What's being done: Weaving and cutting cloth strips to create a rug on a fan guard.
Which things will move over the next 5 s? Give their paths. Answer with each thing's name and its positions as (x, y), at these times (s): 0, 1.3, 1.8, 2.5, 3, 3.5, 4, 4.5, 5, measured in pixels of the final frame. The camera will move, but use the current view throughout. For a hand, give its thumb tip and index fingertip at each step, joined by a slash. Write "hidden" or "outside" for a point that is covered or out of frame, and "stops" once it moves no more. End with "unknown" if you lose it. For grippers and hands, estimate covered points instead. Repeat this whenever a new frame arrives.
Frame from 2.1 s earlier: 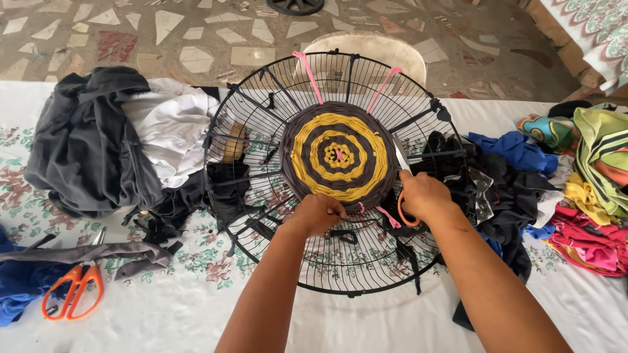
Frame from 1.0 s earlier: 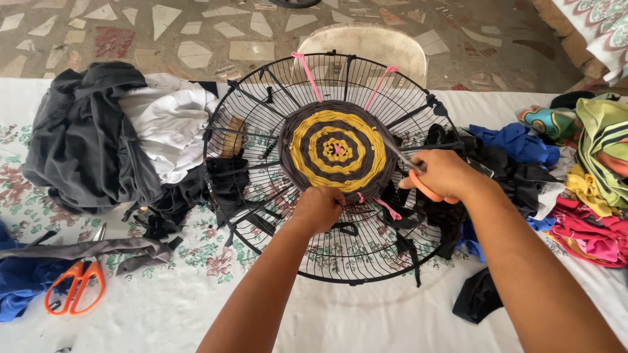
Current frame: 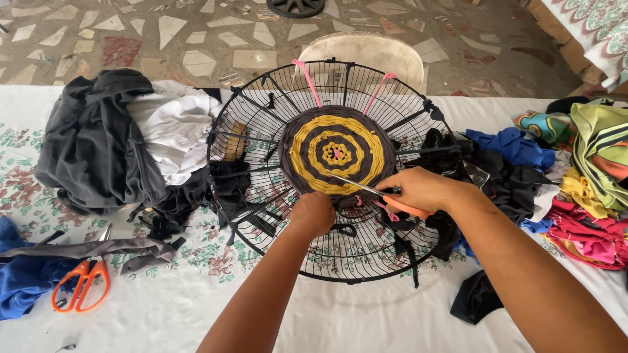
orange-handled scissors: (381, 194) (398, 209) (393, 208) (387, 166) (368, 167) (368, 177) stops
left hand: (330, 209)/(323, 209) (327, 211)/(327, 217) (338, 211)/(336, 218) (341, 208)/(332, 210) (337, 199)/(330, 199) (335, 188)/(338, 183) (333, 202)/(341, 178) (333, 190)/(336, 182) (330, 196)/(334, 194)
right hand: (385, 202)/(377, 193) (411, 215)/(417, 225) (402, 211)/(419, 224) (403, 179)/(397, 162) (374, 186)/(379, 164) (335, 206)/(346, 202) (336, 216)/(342, 213) (336, 217)/(341, 217) (376, 185)/(373, 175)

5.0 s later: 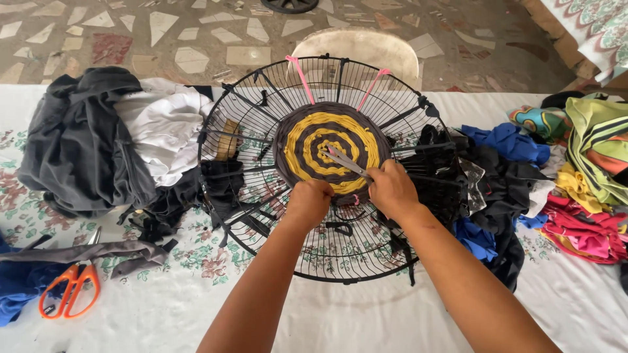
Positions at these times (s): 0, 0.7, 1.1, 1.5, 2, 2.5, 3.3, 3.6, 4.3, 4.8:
orange-handled scissors: (363, 173) (368, 176) (395, 182) (388, 188) (382, 189) (380, 191) (385, 183) (386, 185) (391, 189) (408, 196)
left hand: (327, 196)/(331, 194) (320, 184)/(325, 178) (328, 177)/(328, 160) (332, 179)/(334, 159) (338, 179)/(342, 161) (339, 178)/(343, 160) (339, 204)/(329, 213) (335, 199)/(332, 210) (329, 195)/(332, 199) (327, 196)/(332, 201)
right hand: (373, 184)/(369, 174) (389, 192)/(384, 173) (412, 201)/(409, 177) (402, 203)/(388, 182) (394, 210)/(379, 187) (390, 211)/(374, 189) (396, 205)/(387, 185) (397, 207)/(387, 187) (404, 208)/(391, 196) (420, 208)/(424, 214)

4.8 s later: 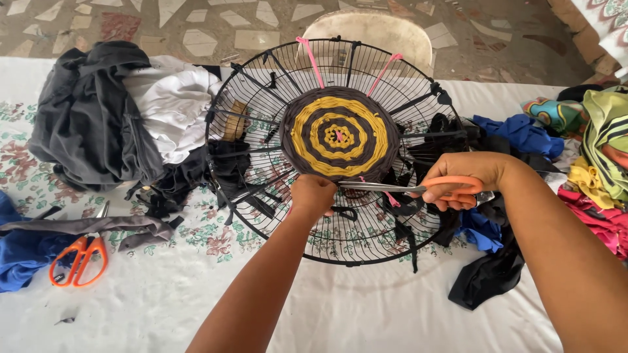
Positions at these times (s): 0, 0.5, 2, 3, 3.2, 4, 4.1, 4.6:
orange-handled scissors: (414, 188) (402, 193) (411, 187) (398, 190) (398, 189) (401, 192) (401, 190) (395, 189)
left hand: (331, 186)/(336, 191) (336, 190)/(335, 193) (347, 196)/(348, 201) (345, 203)/(349, 208) (345, 203)/(348, 208) (347, 201)/(349, 203) stops
right hand: (426, 201)/(429, 207) (411, 202)/(428, 212) (427, 204)/(413, 192) (415, 207)/(400, 194) (415, 206)/(402, 194) (411, 211)/(399, 205) (412, 207)/(400, 204) (401, 204)/(397, 206)

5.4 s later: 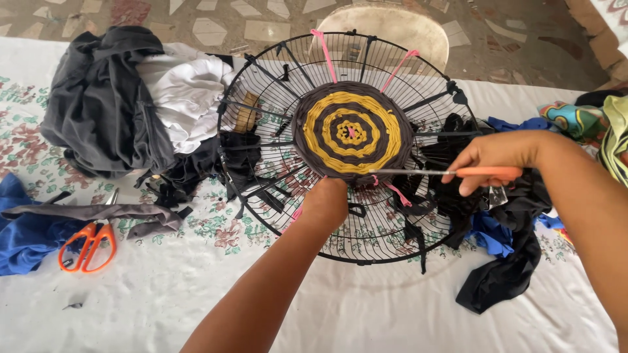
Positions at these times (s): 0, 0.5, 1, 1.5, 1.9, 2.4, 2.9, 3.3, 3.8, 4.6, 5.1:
orange-handled scissors: (449, 173) (395, 124) (380, 129) (376, 126) (381, 126) (381, 130) (385, 129) (385, 127) (384, 121) stops
black wire fan guard with woven rug: (351, 133) (351, 133) (351, 133) (353, 138) (358, 139) (361, 142) (361, 142) (363, 139) stops
pink cloth strip: (296, 215) (296, 215) (296, 215) (296, 215) (296, 215) (296, 215) (296, 215) (296, 215) (296, 215) (296, 215) (340, 188)
left hand: (338, 200)/(337, 196) (348, 196)/(346, 191) (351, 203)/(351, 204) (344, 199)/(344, 200) (330, 200)/(326, 196) (324, 206)/(323, 198) (329, 232)/(320, 221) (321, 247)/(320, 232) (315, 225)/(318, 215) (317, 210)/(323, 198) (317, 210)/(322, 199)
right hand: (460, 196)/(447, 188) (395, 145)/(399, 127) (367, 163)/(374, 138) (369, 167)/(371, 145) (377, 166)/(379, 142) (374, 174)/(379, 150) (377, 176)/(380, 143) (383, 167)/(381, 143) (385, 163)/(381, 135) (320, 232)/(314, 228) (322, 246)/(320, 246)

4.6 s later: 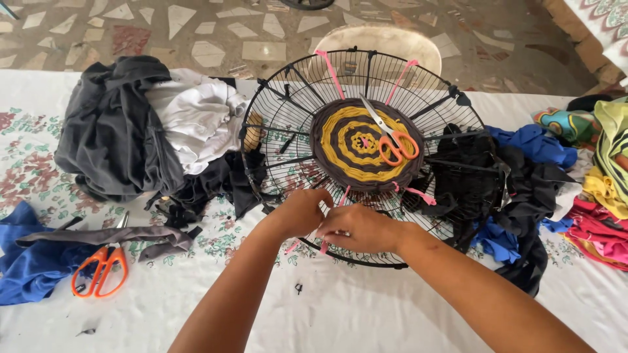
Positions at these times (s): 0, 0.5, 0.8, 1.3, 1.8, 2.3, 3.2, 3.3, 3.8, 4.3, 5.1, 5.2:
pink cloth strip: (342, 200) (349, 198) (351, 197) (352, 201) (349, 207) (353, 210) (352, 216) stops
left hand: (323, 220)/(328, 208) (323, 219)/(326, 209) (320, 219)/(327, 210) (322, 221)/(335, 201) (320, 217)/(325, 206) (317, 220)/(321, 211) (312, 216)/(317, 214) (312, 218)/(318, 215) (313, 218)/(319, 213) (311, 217)/(315, 213) (315, 222)/(320, 214) (319, 216)/(323, 211)
right hand: (328, 241)/(321, 237) (331, 255)/(329, 255) (335, 263)/(335, 256) (341, 255)/(338, 261) (342, 267)/(346, 257) (344, 264)/(349, 261) (344, 263)/(347, 260) (342, 263)/(348, 260) (343, 257)/(348, 257) (343, 263)/(341, 266) (348, 250)/(347, 247) (348, 260)/(341, 250)

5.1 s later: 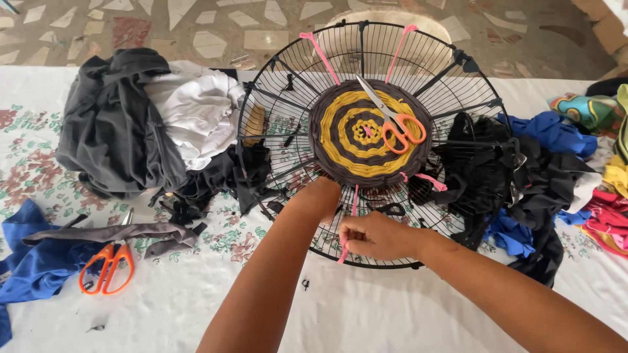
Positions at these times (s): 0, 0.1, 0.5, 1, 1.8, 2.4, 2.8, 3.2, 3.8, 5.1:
orange-handled scissors: (390, 117) (390, 117) (390, 117) (390, 117) (388, 132) stops
pink cloth strip: (352, 216) (353, 217) (356, 210) (358, 214) (345, 216) (346, 214) (342, 210) (341, 208) (345, 212) (343, 216)
left hand: (319, 217)/(324, 208) (322, 211)/(327, 206) (342, 194)/(339, 191) (349, 179)/(351, 182) (347, 214)/(348, 213) (348, 204)/(344, 192) (348, 198)/(350, 200) (341, 203)/(342, 190) (345, 218)/(340, 210) (343, 221)/(338, 215)
right hand: (352, 246)/(351, 242) (352, 256)/(344, 246) (368, 228)/(364, 224) (386, 177)/(378, 174) (402, 153)/(412, 154) (395, 159)/(405, 142) (396, 159)/(405, 143) (396, 161)/(406, 143) (396, 162)/(405, 145) (400, 163)/(410, 136)

